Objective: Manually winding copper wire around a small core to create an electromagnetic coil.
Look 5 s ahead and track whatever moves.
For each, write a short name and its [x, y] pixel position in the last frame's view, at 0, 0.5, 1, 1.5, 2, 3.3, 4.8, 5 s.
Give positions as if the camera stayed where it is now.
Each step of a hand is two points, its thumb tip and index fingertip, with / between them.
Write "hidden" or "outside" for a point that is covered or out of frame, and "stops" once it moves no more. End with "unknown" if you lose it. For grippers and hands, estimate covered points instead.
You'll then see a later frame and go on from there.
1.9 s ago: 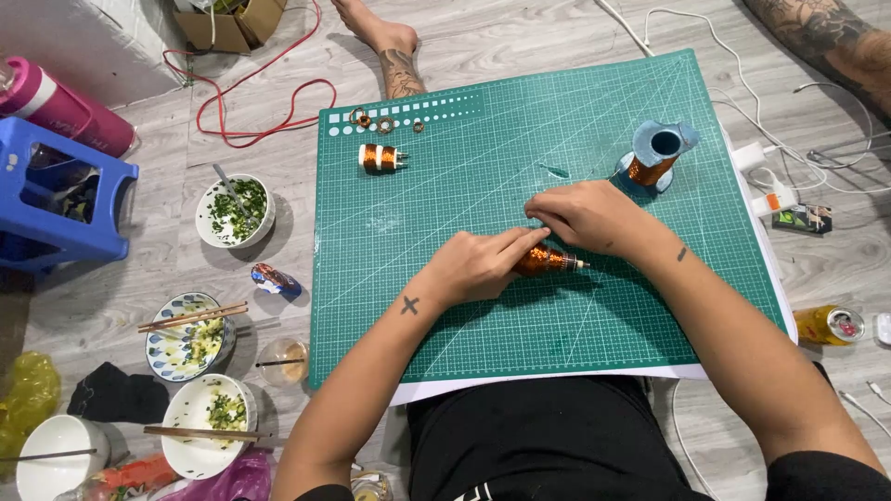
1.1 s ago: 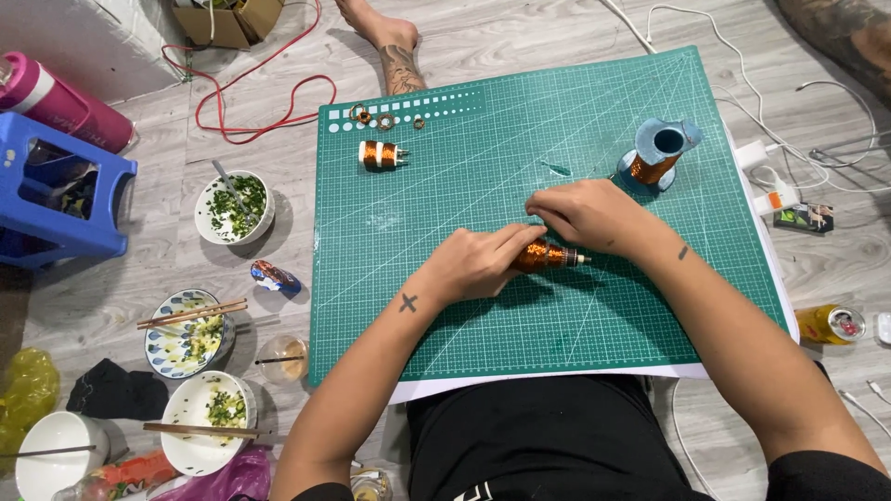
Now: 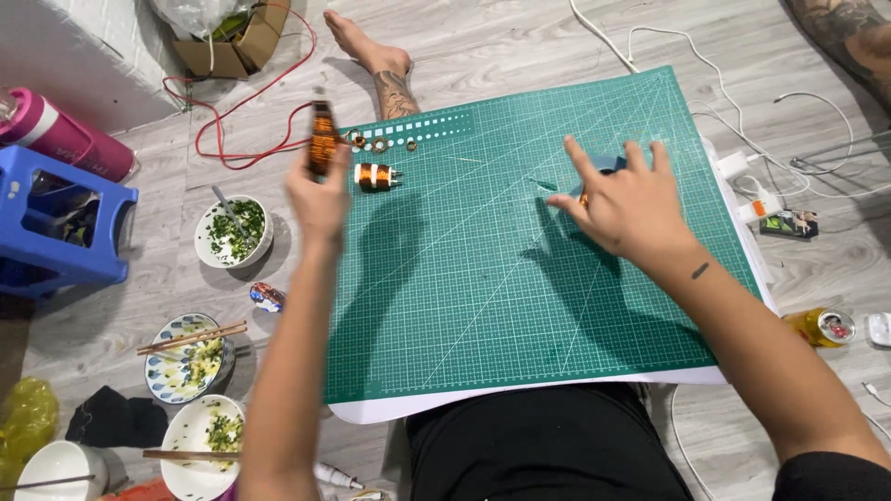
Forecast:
tapered copper wire coil on a shaft: [322, 143] [46, 189] [461, 193] [492, 237] [533, 263] [536, 270] [453, 214] [425, 194]
blue spool of copper wire: [601, 184] [652, 169] [656, 182] [656, 182] [656, 182] [656, 182] hidden [591, 188]
left hand: [342, 144]/[338, 145] [83, 180]/[58, 170] [486, 214]/[464, 176] [499, 261]/[490, 225] [518, 266]/[516, 249] [514, 265]/[517, 255] [482, 231]/[461, 190] [452, 205]/[441, 186]
right hand: [553, 192]/[570, 138] [600, 188]/[618, 122] [499, 240]/[494, 241] [540, 238]/[508, 244] [534, 221]/[514, 221] [529, 215]/[527, 222] [562, 185]/[552, 163] [554, 208]/[564, 163]

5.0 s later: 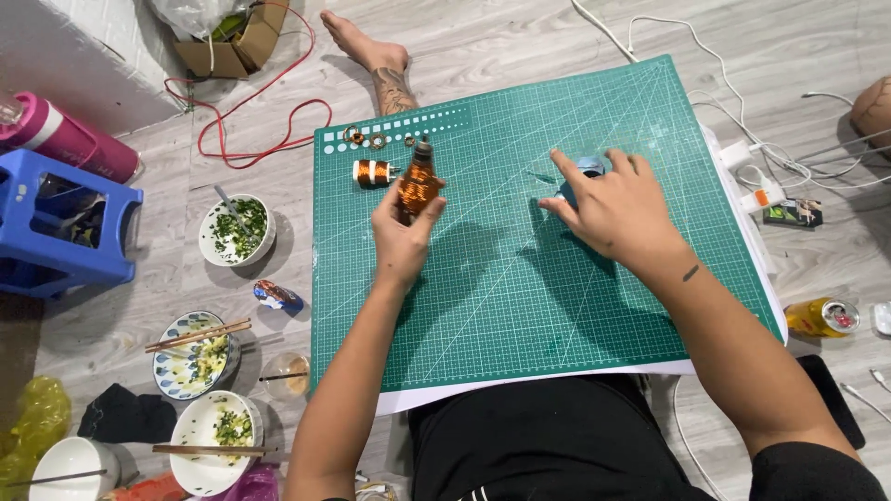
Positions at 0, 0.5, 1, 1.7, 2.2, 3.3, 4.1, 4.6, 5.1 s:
tapered copper wire coil on a shaft: [418, 186] [98, 172] [286, 184] [472, 210] [524, 254] [534, 271] [527, 265] [485, 216] [518, 261]
blue spool of copper wire: [586, 178] [606, 176] [631, 172] stops
left hand: [445, 198]/[434, 178] [118, 168]/[89, 179] [331, 185]/[304, 161] [485, 234]/[469, 200] [503, 265]/[514, 223] [511, 264]/[518, 250] [505, 252]/[510, 249] [467, 230]/[465, 207] [504, 261]/[515, 225]
right hand: [549, 199]/[559, 153] [590, 164]/[621, 109] [540, 181]/[530, 141] [512, 238]/[501, 234] [521, 206]/[516, 205] [538, 197]/[532, 207] [527, 204]/[518, 212] [508, 257]/[507, 260] [528, 221]/[525, 219]

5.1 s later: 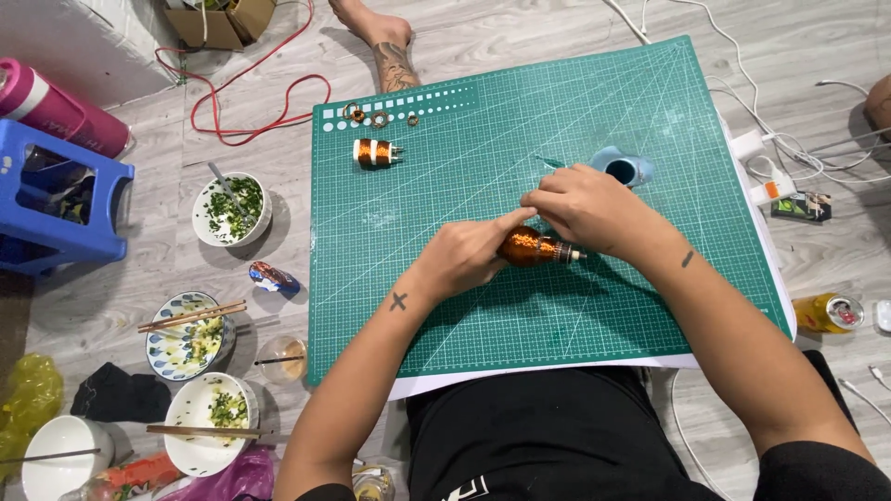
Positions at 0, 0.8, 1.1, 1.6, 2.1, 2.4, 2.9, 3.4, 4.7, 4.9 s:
tapered copper wire coil on a shaft: [528, 248] [390, 151] [253, 158] [398, 156] [473, 185] [494, 202] [530, 232] [501, 214] [531, 243] [505, 213]
blue spool of copper wire: [617, 178] [594, 188] [621, 170] [656, 166] stops
left hand: [512, 248]/[525, 211] [418, 162]/[393, 144] [279, 153]/[256, 154] [430, 167]/[408, 147] [491, 213]/[477, 175] [487, 229]/[485, 185] [510, 240]/[513, 211] [483, 222]/[485, 201] [518, 251]/[535, 213] [522, 230]/[517, 185]
right hand: [538, 207]/[536, 205] [550, 193]/[565, 137] [568, 177]/[590, 121] [537, 168]/[553, 106] [516, 209]/[508, 202] [520, 219]/[505, 215] [542, 199]/[530, 198] [528, 222]/[523, 226] [538, 199]/[534, 203] [545, 211]/[551, 211]

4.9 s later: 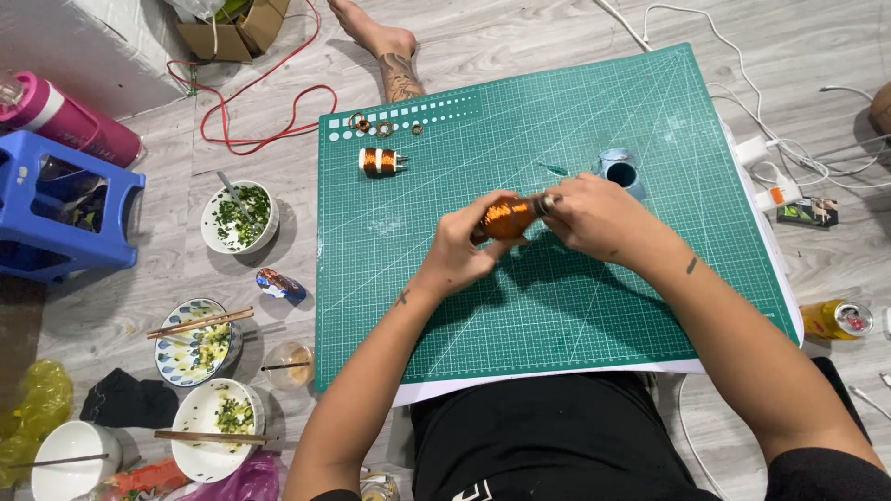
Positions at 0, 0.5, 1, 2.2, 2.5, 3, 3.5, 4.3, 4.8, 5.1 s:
tapered copper wire coil on a shaft: [507, 217] [493, 200] [489, 195] [514, 212] [526, 218] [535, 232] [513, 237] stops
clear plastic drink cup with black straw: [290, 365] [290, 365] [290, 365] [290, 365] [290, 365] [290, 365] [290, 365] [287, 364] [239, 370] [210, 392]
left hand: [524, 233]/[519, 189] [514, 220]/[490, 185] [513, 213]/[486, 182] [507, 237]/[501, 199] [502, 226]/[514, 172] [525, 249]/[549, 183] [459, 248]/[449, 190] [314, 353]/[231, 361] [281, 371]/[199, 365] [250, 388]/[117, 429]
right hand: [546, 215]/[553, 215] [531, 225]/[539, 210] [527, 217]/[536, 209] [529, 212]/[539, 215] [536, 215]/[541, 211] [533, 233]/[551, 229] [535, 251]/[507, 212] [537, 247]/[519, 210] [536, 247]/[519, 205] [526, 245]/[514, 206]

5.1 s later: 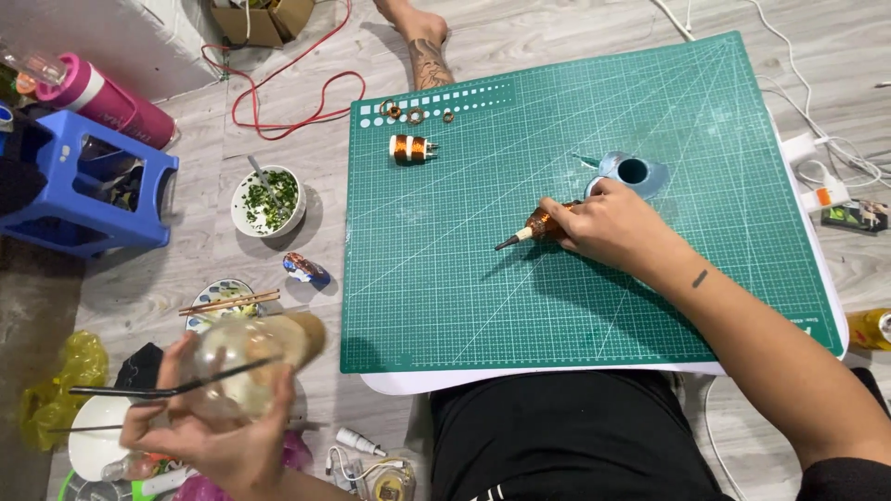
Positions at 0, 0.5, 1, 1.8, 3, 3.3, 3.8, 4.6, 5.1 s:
tapered copper wire coil on a shaft: [547, 223] [548, 222] [548, 223] [549, 222] [551, 223] [549, 222] [548, 223] [549, 214] [531, 186]
clear plastic drink cup with black straw: [251, 362] [540, 447] [619, 449] [618, 446] [273, 383] [261, 345] [289, 343] [297, 346] [297, 346]
left hand: [283, 362]/[163, 392] [537, 491]/[555, 478] outside/[665, 470] outside/[668, 481] [321, 416]/[208, 371] [293, 341]/[199, 333] [323, 342]/[246, 343] [561, 237]/[536, 218] [542, 197]/[524, 182]
right hand: [558, 235]/[548, 196] [561, 236]/[547, 196] [561, 235]/[546, 195] [563, 236]/[548, 193] [565, 239]/[549, 196] [565, 239]/[549, 195] [570, 236]/[545, 194] [560, 228]/[541, 195] [560, 203]/[549, 183]

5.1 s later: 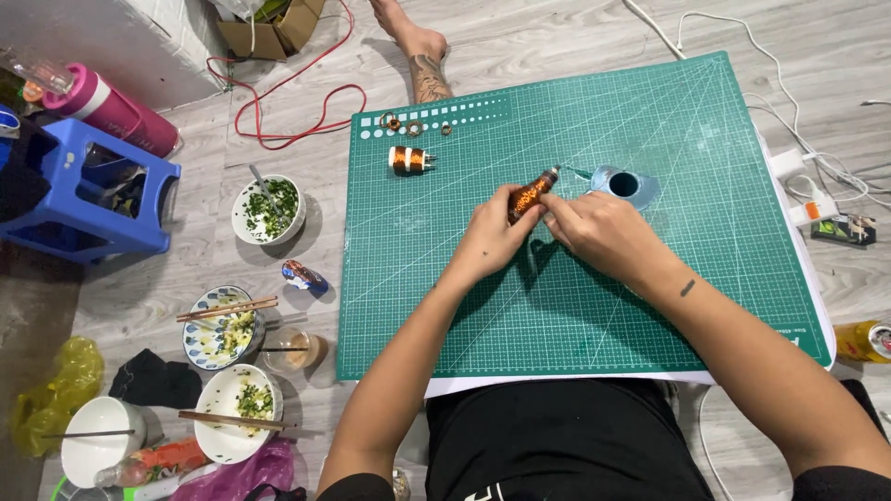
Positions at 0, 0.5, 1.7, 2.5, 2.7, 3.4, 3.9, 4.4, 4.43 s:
tapered copper wire coil on a shaft: [526, 198] [516, 189] [467, 158] [195, 144] [275, 153] [505, 198] [520, 233] [554, 242] [554, 243]
blue spool of copper wire: [617, 191] [617, 191] [599, 200] [692, 160] [693, 163] [698, 176] stops
left hand: [536, 208]/[519, 193] [536, 200]/[526, 188] [482, 163]/[478, 162] [208, 142]/[213, 147] [291, 159]/[291, 148] [519, 215]/[510, 197] [526, 261]/[516, 223] [537, 260]/[542, 217] [536, 262]/[543, 219]
right hand: [554, 214]/[543, 195] [550, 212]/[561, 213] [568, 207]/[580, 157] [636, 175]/[664, 102] [620, 155]/[651, 87] [534, 226]/[534, 221] [541, 226]/[540, 229] [558, 200]/[556, 202] [559, 200]/[555, 201]

